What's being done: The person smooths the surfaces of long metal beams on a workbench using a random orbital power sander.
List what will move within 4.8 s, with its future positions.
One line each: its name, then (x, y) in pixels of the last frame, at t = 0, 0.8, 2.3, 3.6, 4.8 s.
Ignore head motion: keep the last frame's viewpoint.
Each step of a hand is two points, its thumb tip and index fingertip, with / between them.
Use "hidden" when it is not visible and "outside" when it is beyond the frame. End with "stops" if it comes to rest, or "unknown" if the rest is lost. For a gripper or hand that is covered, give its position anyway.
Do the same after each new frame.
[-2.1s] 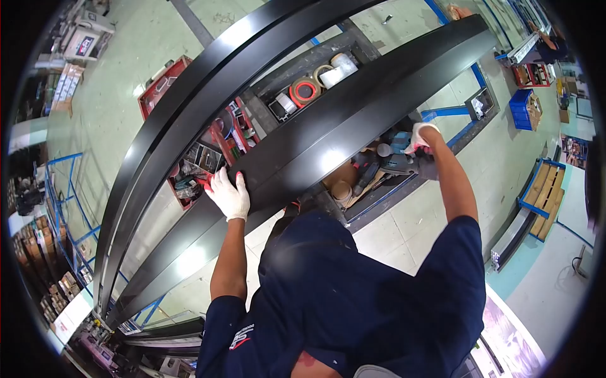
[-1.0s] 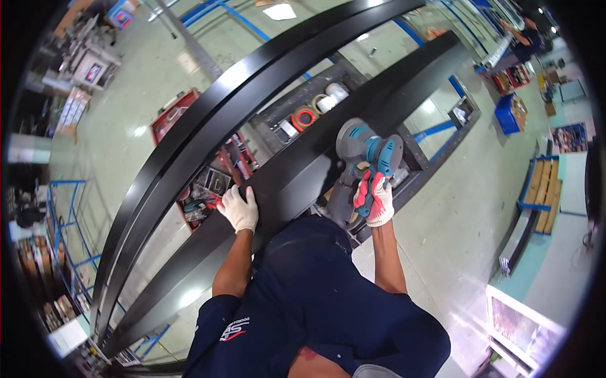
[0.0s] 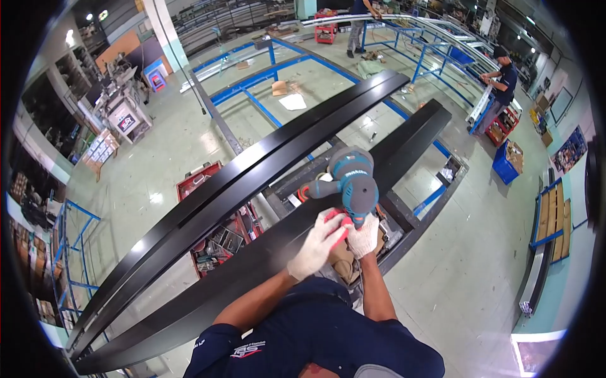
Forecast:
teal and gray random orbital sander: (353, 186) (281, 239) (251, 250) (330, 203) (241, 272)
left hand: (346, 232)/(347, 218) (277, 257)/(271, 245) (251, 263)/(245, 256) (229, 279)/(218, 272) (202, 305)/(194, 298)
right hand: (340, 220)/(347, 211) (287, 258)/(296, 251) (255, 263)/(263, 252) (317, 191)/(324, 179) (221, 261)/(225, 248)

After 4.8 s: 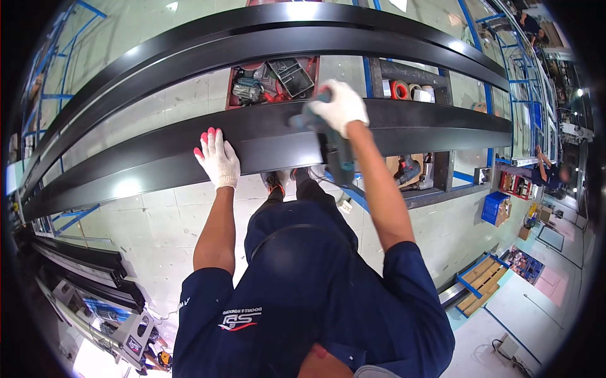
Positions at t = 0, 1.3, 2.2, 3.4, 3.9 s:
teal and gray random orbital sander: (329, 132) (381, 121) (213, 138) (436, 128) (386, 122)
left hand: (225, 143)/(218, 130) (226, 133)/(216, 120) (181, 144)/(175, 130) stops
right hand: (314, 106)/(323, 92) (381, 90)/(390, 92) (183, 117)/(192, 103) (448, 98)/(454, 104) (389, 89)/(399, 93)

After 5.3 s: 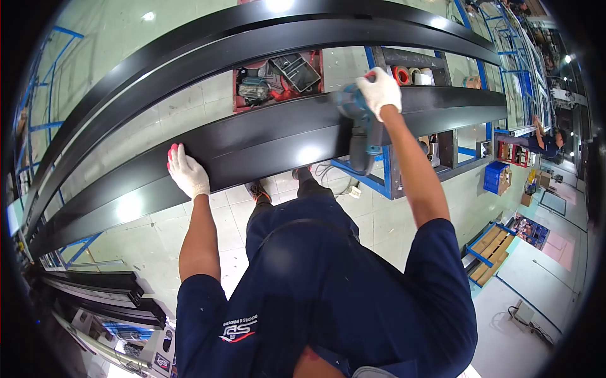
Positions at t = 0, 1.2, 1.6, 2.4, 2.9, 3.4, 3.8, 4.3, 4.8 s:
teal and gray random orbital sander: (362, 115) (440, 130) (355, 129) (222, 177) (368, 157) (397, 139) (291, 163) (167, 196) (309, 161)
left hand: (186, 155)/(180, 144) (185, 154)/(180, 142) (189, 151)/(181, 144) (198, 160)/(196, 148) (401, 124)/(396, 110) (417, 115)/(405, 89) (302, 159)/(285, 119) (162, 182)/(146, 166) (324, 130)/(319, 112)
right hand: (360, 80)/(368, 79) (450, 105)/(454, 110) (355, 94)/(363, 94) (191, 169)/(191, 162) (363, 119)/(367, 112) (397, 96)/(398, 91) (287, 115)/(274, 114) (372, 109)/(392, 100) (383, 103)/(401, 98)

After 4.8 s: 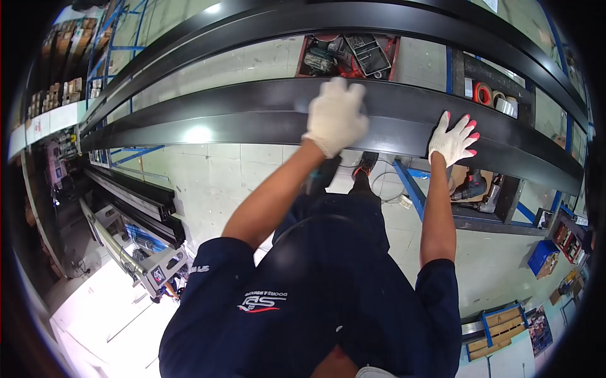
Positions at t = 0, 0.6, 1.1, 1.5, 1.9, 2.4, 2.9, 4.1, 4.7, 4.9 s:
teal and gray random orbital sander: (331, 140) (312, 108) (306, 151) (309, 151) (305, 110) (355, 113) (328, 142) (382, 145) (252, 132) (241, 122)
left hand: (358, 114)/(358, 93) (325, 83)/(321, 69) (313, 133)/(310, 118) (317, 135)/(313, 120) (311, 80)/(299, 67) (376, 84)/(369, 68) (338, 118)/(331, 103) (417, 119)/(412, 106) (243, 101)/(237, 100) (229, 91)/(224, 92)

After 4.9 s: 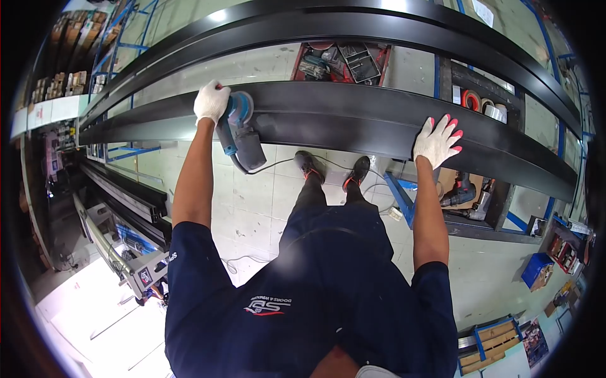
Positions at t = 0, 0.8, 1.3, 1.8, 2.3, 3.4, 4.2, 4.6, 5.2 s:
teal and gray random orbital sander: (235, 119) (412, 117) (310, 104) (214, 118) (184, 118) (192, 110) (308, 105) (307, 134) (182, 125)
left hand: (226, 89)/(221, 90) (443, 104)/(440, 93) (322, 69)/(314, 64) (201, 93)/(196, 94) (168, 99)/(166, 101) (179, 86)/(177, 87) (326, 77)/(318, 70) (331, 108)/(326, 100) (170, 104)/(167, 106)
right hand: (430, 120)/(449, 116) (436, 124)/(445, 117) (434, 124)/(445, 118) (434, 123)/(446, 118) (434, 121)/(447, 118) (436, 121)/(451, 120) (435, 123)/(451, 119) (435, 123)/(451, 119) (434, 127)/(453, 131)

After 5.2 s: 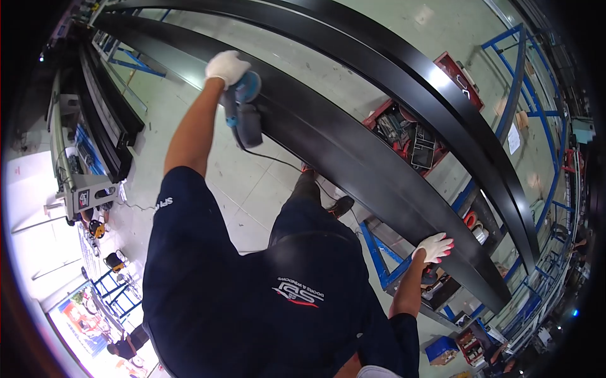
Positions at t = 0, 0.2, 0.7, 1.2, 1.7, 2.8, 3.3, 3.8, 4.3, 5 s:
teal and gray random orbital sander: (241, 96) (214, 78) (225, 72) (314, 126) (289, 107) (285, 114) (349, 171) (250, 103) (195, 67) (229, 84)
left hand: (245, 65)/(237, 62) (210, 46)/(205, 47) (231, 43)/(226, 44) (344, 137)/(351, 126) (327, 108)/(327, 96) (324, 103)/(320, 94) (375, 191)/(381, 183) (266, 82)/(268, 71) (197, 37)/(198, 35) (249, 60)/(244, 54)
right hand: (444, 234)/(452, 241) (438, 232)/(445, 244) (432, 220)/(435, 234) (431, 220)/(435, 234) (431, 220)/(436, 235) (431, 220)/(436, 235) (428, 216)/(440, 229) (425, 215)/(438, 224) (297, 102)/(320, 92) (270, 123)/(287, 106)

